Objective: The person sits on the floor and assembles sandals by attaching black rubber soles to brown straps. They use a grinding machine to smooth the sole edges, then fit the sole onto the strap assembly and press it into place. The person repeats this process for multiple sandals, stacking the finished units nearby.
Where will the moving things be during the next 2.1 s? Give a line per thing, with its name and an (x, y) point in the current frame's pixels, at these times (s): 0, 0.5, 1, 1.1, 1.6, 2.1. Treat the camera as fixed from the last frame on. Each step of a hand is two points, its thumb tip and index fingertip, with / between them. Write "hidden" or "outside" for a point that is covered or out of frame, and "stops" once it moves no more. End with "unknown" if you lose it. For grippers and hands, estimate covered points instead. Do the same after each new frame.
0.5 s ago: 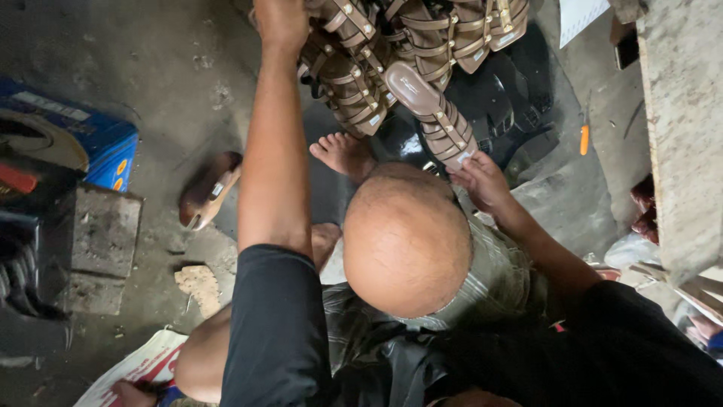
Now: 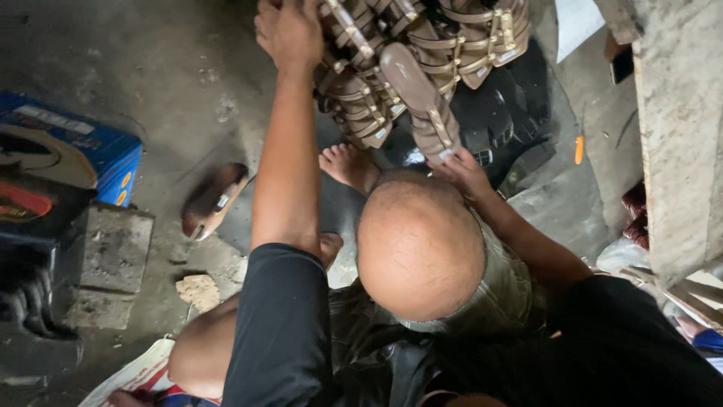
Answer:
brown strappy sandal: (423, 104) (404, 89) (398, 79) (398, 79) hidden hidden
right hand: (441, 148)/(434, 143) (422, 120)/(415, 108) (432, 141)/(425, 135) (447, 159)/(441, 151) (493, 374)/(496, 359) (534, 396)/(563, 400)

